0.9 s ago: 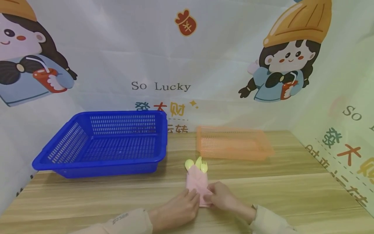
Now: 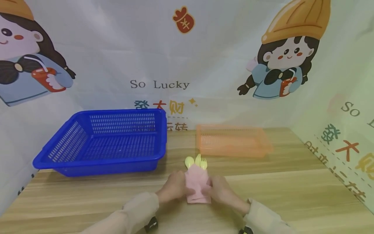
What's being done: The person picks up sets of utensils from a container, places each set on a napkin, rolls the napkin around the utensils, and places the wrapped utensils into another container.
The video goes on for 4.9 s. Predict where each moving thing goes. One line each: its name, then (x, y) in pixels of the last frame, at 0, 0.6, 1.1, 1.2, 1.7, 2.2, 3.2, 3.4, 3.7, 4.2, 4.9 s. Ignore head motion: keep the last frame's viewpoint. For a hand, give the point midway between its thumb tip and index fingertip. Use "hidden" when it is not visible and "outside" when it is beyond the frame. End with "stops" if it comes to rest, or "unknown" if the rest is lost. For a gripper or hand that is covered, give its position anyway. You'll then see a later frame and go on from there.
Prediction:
pink napkin bundle with yellow utensils: (198, 180) (197, 180) (196, 180) (196, 180) (193, 180) (196, 163) (197, 153) (197, 154) (194, 156) (190, 151) (189, 146)
left hand: (186, 185) (187, 186) (188, 187) (188, 187) (187, 188) (188, 172) (194, 164) (196, 163) (195, 161) (191, 158) (190, 153)
right hand: (201, 186) (197, 184) (194, 183) (194, 183) (192, 182) (195, 168) (193, 165) (194, 165) (192, 166) (195, 166) (194, 163)

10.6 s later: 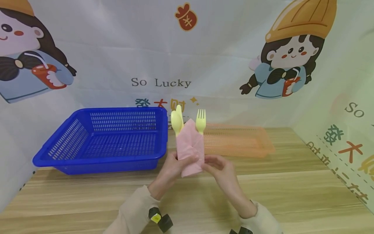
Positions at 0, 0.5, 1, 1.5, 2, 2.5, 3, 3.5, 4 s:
pink napkin bundle with yellow utensils: (190, 142) (190, 143) (192, 145) (193, 142) (192, 147) (190, 148) (189, 153) (188, 156) hidden
left hand: (191, 153) (190, 155) (191, 156) (192, 158) (190, 162) (190, 162) (188, 164) (188, 165) unknown
right hand: (197, 158) (193, 162) (190, 163) (191, 162) (193, 166) stops

